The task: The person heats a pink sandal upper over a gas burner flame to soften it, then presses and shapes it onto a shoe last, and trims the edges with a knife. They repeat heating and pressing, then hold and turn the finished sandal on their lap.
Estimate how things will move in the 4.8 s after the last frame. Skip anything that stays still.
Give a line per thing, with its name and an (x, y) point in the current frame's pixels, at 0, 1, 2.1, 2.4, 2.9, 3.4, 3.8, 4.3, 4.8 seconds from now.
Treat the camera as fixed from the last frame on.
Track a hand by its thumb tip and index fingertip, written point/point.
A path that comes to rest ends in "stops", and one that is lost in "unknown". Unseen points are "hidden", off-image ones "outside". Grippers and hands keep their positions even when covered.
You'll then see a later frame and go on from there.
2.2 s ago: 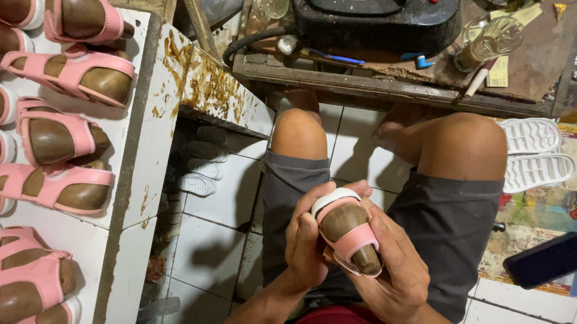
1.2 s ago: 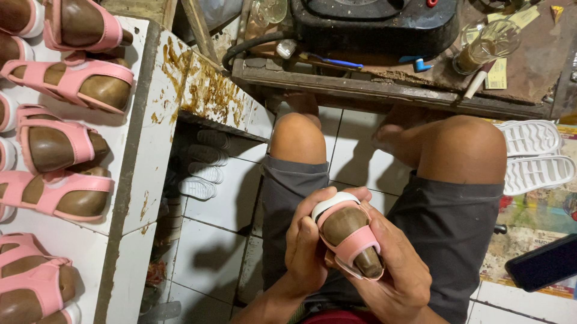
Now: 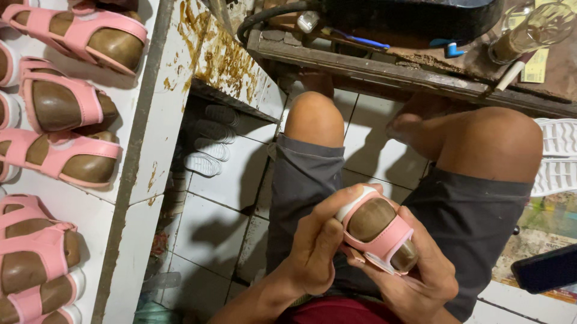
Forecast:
pink sandal with white sole on a shoe last: (377, 231) (428, 287) (369, 300) (368, 303) (365, 280) (354, 231) (358, 220) (411, 155) (423, 136)
left hand: (333, 224)/(358, 189) (382, 312)/(411, 238) (342, 266)/(362, 264) (342, 270)/(362, 268) (350, 264)/(358, 231) (354, 214)/(355, 191) (367, 208)/(366, 182) (413, 179)/(417, 120) (438, 152)/(443, 105)
right hand: (352, 255)/(404, 209) (475, 282)/(466, 244) (371, 301)/(387, 267) (368, 304)/(388, 271) (401, 295)/(395, 235) (400, 267)/(407, 220) (395, 254)/(409, 205) (414, 193)/(464, 160) (443, 158)/(460, 135)

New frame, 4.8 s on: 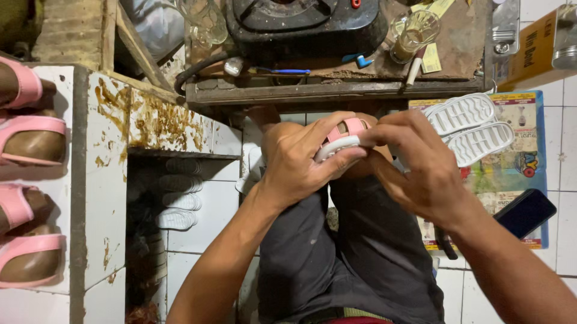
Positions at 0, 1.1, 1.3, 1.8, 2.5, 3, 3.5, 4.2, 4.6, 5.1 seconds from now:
pink sandal with white sole on a shoe last: (343, 142) (321, 221) (326, 239) (336, 247) (344, 232) (362, 241) (344, 225) (342, 239) stops
dark metal cobbler's hammer: (445, 245) (445, 245) (445, 245) (445, 245) (445, 245) (439, 208) (473, 206) (426, 204) (429, 215) (432, 239)
left hand: (360, 153)/(348, 113) (289, 193)/(315, 171) (306, 226)/(324, 193) (338, 251)/(337, 211) (363, 247)/(342, 201) (403, 287)/(346, 255) (362, 242)/(347, 193) (349, 246)/(352, 212) (345, 241)/(350, 209) (328, 227)/(344, 200)
right hand: (367, 155)/(369, 134) (342, 263)/(345, 208) (361, 238)/(354, 198) (358, 239)/(351, 212) (382, 246)/(379, 216) (427, 214)/(445, 183) (465, 191)/(428, 177) (401, 217)/(377, 212) (395, 230)/(375, 217) (391, 248)/(374, 231)

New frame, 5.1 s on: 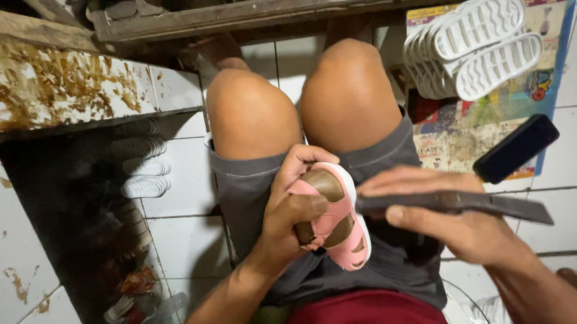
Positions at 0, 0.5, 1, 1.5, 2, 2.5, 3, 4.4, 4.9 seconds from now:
pink sandal with white sole on a shoe last: (332, 214) (330, 202) (330, 200) (333, 187) (345, 208) (342, 216) (337, 208) (334, 196) (332, 194)
dark metal cobbler's hammer: (446, 207) (450, 236) (450, 233) (481, 232) (459, 167) (451, 154) (463, 208) (462, 247) (465, 262)
left hand: (314, 205)/(332, 163) (313, 189)/(328, 151) (290, 163)/(314, 138) (248, 171)/(278, 144) (363, 243)/(348, 192) (359, 221)/(356, 194) (338, 178)/(355, 181) (322, 163)/(343, 162) (325, 162)/(342, 154)
right hand: (393, 217)/(370, 198) (398, 233)/(380, 211) (415, 241)/(381, 223) (451, 226)/(415, 192) (429, 185)/(386, 180) (413, 190)/(379, 175) (412, 225)/(389, 198) (416, 248)/(394, 224) (402, 247)/(389, 219)

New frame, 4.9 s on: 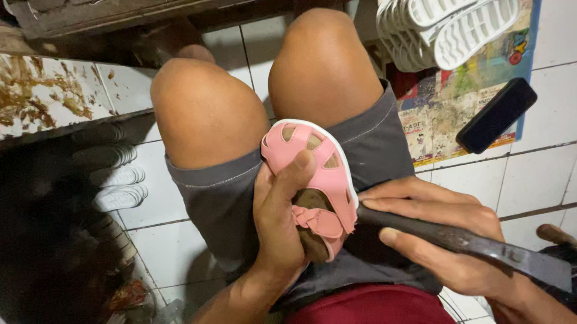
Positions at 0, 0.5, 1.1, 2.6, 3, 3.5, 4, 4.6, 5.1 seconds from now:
pink sandal with white sole on a shoe last: (312, 187) (313, 188) (308, 186) (308, 189) (315, 190) (335, 188) (333, 184) (253, 127) (251, 122)
dark metal cobbler's hammer: (460, 243) (457, 203) (451, 210) (449, 189) (459, 172) (467, 126) (462, 147) (424, 178) (418, 196)
left hand: (299, 152)/(318, 141) (300, 154)/(324, 150) (318, 166)/(324, 153) (317, 167)/(325, 162) (332, 183)/(324, 166) (359, 205)/(341, 175) (353, 200)/(338, 175) (256, 134)/(197, 80) (272, 111)/(184, 90)
right hand: (393, 233)/(376, 205) (409, 220)/(382, 200) (390, 214)/(370, 192) (399, 199)/(372, 176) (399, 191)/(369, 165) (418, 172)/(378, 156) (400, 185)/(365, 165) (404, 173)/(360, 155) (370, 181)/(353, 144)

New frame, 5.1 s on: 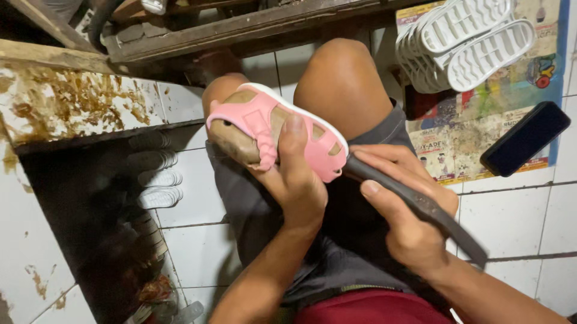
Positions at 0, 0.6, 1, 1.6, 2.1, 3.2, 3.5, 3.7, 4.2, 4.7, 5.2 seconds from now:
pink sandal with white sole on a shoe last: (276, 133) (284, 149) (306, 153) (310, 160) (308, 176) (311, 182) (312, 183) (313, 182) (333, 198) (374, 191) (386, 189)
dark metal cobbler's hammer: (417, 203) (429, 180) (434, 172) (449, 176) (449, 190) (430, 154) (432, 150) (420, 155) (474, 130) (439, 141) (451, 143)
left hand: (294, 124)/(226, 106) (327, 160)/(249, 119) (343, 170)/(274, 118) (311, 169)/(265, 108) (293, 172)/(288, 123) (301, 183)/(314, 128) (308, 187)/(317, 133) (325, 191)/(318, 139) (357, 253)/(327, 136) (414, 253)/(370, 139) (344, 176)/(374, 128)
right hand: (374, 188)/(362, 156) (393, 195)/(364, 177) (385, 186)/(368, 165) (413, 180)/(381, 167) (398, 202)/(379, 183) (393, 186)/(363, 172) (402, 175)/(370, 161) (379, 173)/(358, 155) (434, 119)/(417, 103) (420, 137)/(427, 102) (391, 237)/(420, 155)

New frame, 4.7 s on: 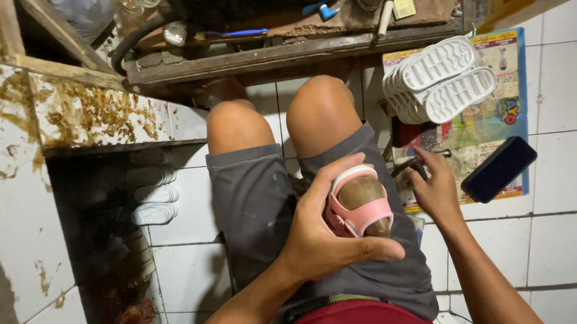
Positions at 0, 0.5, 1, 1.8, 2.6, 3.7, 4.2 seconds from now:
pink sandal with white sole on a shoe last: (360, 203) (371, 203) (365, 205) (359, 207) (358, 225) (380, 208) (397, 131)
left hand: (393, 257)/(357, 160) (335, 190)/(361, 151) (337, 197)/(357, 164) (327, 201)/(353, 161) (385, 269)/(367, 191) (301, 160)/(320, 119) (396, 166)/(401, 99)
right hand: (403, 163)/(409, 133) (375, 247)/(398, 174) (371, 250)/(386, 184) (363, 250)/(376, 183) (365, 272)/(402, 174) (363, 256)/(381, 242) (406, 132)/(402, 70)

